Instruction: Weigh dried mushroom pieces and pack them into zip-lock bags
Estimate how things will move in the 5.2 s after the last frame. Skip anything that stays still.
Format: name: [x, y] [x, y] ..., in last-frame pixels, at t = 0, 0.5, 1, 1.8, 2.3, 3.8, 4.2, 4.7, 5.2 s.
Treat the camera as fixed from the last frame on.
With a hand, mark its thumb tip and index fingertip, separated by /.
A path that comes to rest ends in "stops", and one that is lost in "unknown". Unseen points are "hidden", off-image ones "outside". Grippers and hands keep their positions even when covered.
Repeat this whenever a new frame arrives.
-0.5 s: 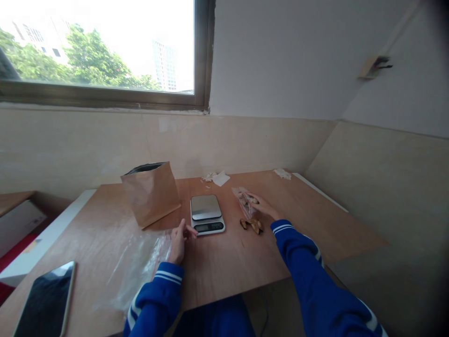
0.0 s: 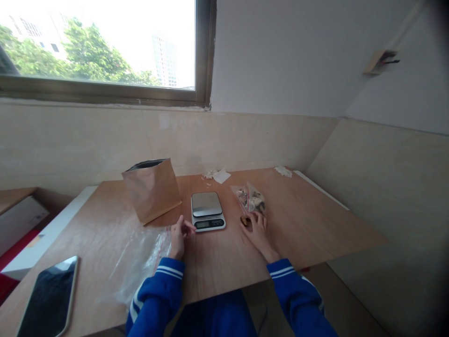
bunch of tan and brown dried mushroom pieces: [248, 222] [232, 215] [206, 201] stops
brown kraft paper pouch: [152, 190] [152, 190] [152, 190] [156, 191] [172, 197] [172, 216] [172, 218] [172, 213] [169, 208]
bunch of dark dried mushroom pieces: hidden hidden hidden hidden hidden hidden hidden [189, 229] [205, 207]
left hand: [184, 216]/[194, 231] [185, 216]/[195, 231] [187, 216]/[197, 230] [143, 172]/[137, 167] [165, 196]/[160, 199] [163, 228]/[170, 221] [164, 223]/[170, 217] [161, 216]/[166, 209] [149, 207]/[151, 202]
right hand: [244, 221]/[246, 214] [228, 216]/[227, 212] [205, 201]/[205, 198] [219, 273]/[208, 280] [172, 220]/[166, 194] [173, 228]/[162, 222] [187, 233]/[177, 231] [195, 231]/[195, 227] [209, 207]/[211, 205]

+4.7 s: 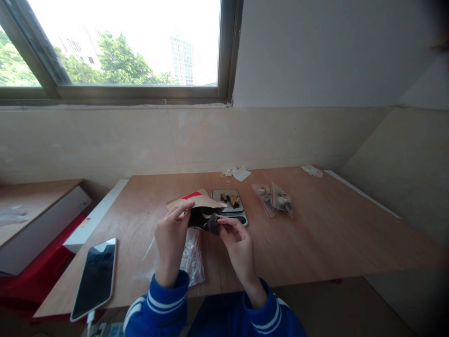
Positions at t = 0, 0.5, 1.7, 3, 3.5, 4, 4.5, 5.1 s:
bunch of dark dried mushroom pieces: [213, 224] [226, 204] [222, 210] [222, 210] [220, 211] [220, 211] [222, 209] [221, 205]
left hand: [187, 209]/[191, 203] [176, 200]/[178, 195] stops
right hand: [221, 226]/[220, 222] [232, 204]/[232, 202] [251, 205]/[252, 206] [234, 189]/[234, 188] [220, 221]/[215, 212] [220, 219]/[215, 210] [223, 217]/[219, 209] [232, 210]/[234, 209]

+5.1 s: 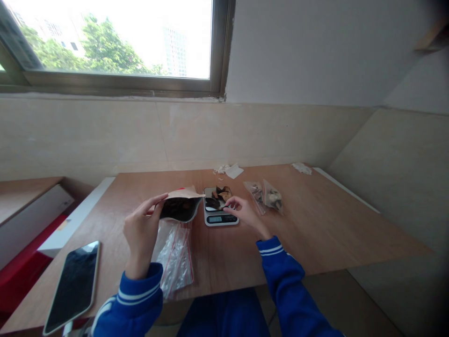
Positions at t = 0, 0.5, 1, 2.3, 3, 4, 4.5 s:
curved brown dried mushroom piece: hidden hidden hidden [225, 188] [249, 221] [254, 218] [254, 218]
right hand: [223, 208]/[225, 207] [253, 211]/[252, 209] [234, 206]/[232, 204] [231, 189]/[230, 189] [248, 197]/[245, 209] [226, 205]/[222, 203] [226, 210]/[221, 204]

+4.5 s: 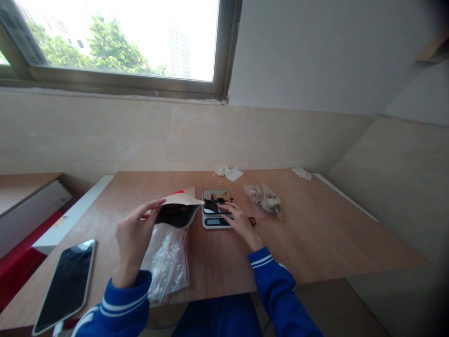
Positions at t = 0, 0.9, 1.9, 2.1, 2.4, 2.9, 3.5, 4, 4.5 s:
bunch of tan and brown dried mushroom pieces: [221, 200] [221, 200] [221, 200] [221, 200] [221, 200] [221, 200] [224, 203] [230, 198] [208, 210]
brown kraft paper pouch: [178, 208] [175, 192] [172, 183] stops
curved brown dried mushroom piece: [253, 222] [252, 227] [268, 231] stops
clear zip-lock bag with red seal: hidden hidden [173, 250] [174, 246] [193, 224] [202, 220] [201, 219] [200, 217] [203, 220]
left hand: [159, 206]/[161, 201] [156, 175]/[155, 174] [165, 258]/[161, 263] [170, 252]/[165, 259] [197, 232]/[192, 240] [186, 214]/[185, 226] [191, 212]/[190, 224] [192, 218]/[189, 231] [195, 221]/[193, 234]
right hand: [224, 213]/[220, 207] [250, 225]/[246, 222] [268, 230]/[262, 227] [256, 232]/[249, 232] [208, 238]/[205, 232] [220, 216]/[221, 222] [222, 207]/[221, 196] [227, 199]/[228, 193] [201, 217]/[204, 206]

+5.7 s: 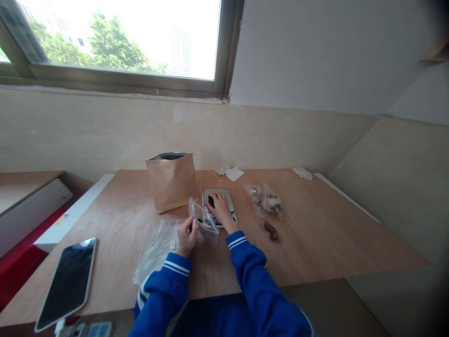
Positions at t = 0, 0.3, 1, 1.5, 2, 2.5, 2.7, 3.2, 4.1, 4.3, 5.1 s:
bunch of tan and brown dried mushroom pieces: [208, 227] [207, 226] [206, 231] [208, 230] [213, 233] [220, 230] stops
bunch of dark dried mushroom pieces: [211, 200] [215, 200] [200, 213] [202, 223] [202, 230] [206, 231] [208, 234] [209, 232] [211, 234] stops
clear zip-lock bag with red seal: [204, 221] [204, 220] [203, 225] [207, 222] [210, 226] [215, 227] [217, 228] stops
left hand: [196, 219]/[195, 231] [196, 219]/[195, 231] [196, 220]/[196, 231] [198, 220]/[196, 233] [189, 215]/[190, 215] [204, 215]/[206, 216] stops
right hand: [207, 202]/[208, 196] [214, 200]/[211, 197] [199, 212]/[194, 208] [206, 223]/[217, 207] [217, 225]/[219, 214] [231, 216]/[229, 214] [235, 216]/[233, 216] [240, 215]/[237, 214] [243, 215]/[241, 216] [242, 215]/[240, 215] [236, 216]/[234, 216]

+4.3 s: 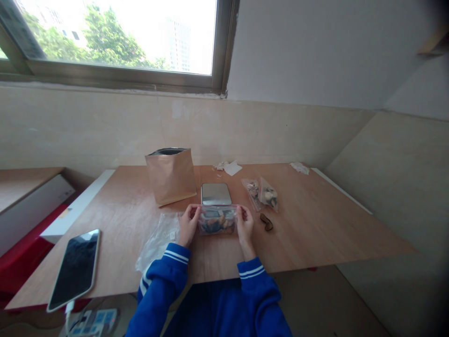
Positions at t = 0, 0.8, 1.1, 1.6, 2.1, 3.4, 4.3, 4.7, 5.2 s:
left hand: [201, 208]/[201, 209] [202, 208]/[202, 208] [202, 208]/[201, 209] [202, 208]/[201, 209] [205, 211]/[205, 210] [208, 213]/[207, 214] [210, 214]/[209, 215] [211, 215]/[210, 216] [213, 216]/[211, 217]
right hand: [239, 207]/[237, 208] [233, 209]/[231, 209] [232, 209]/[230, 209] [233, 209]/[231, 209] [232, 210]/[231, 210] [227, 212]/[226, 211] [224, 214]/[223, 213] [222, 215]/[221, 216] [221, 216]/[220, 217]

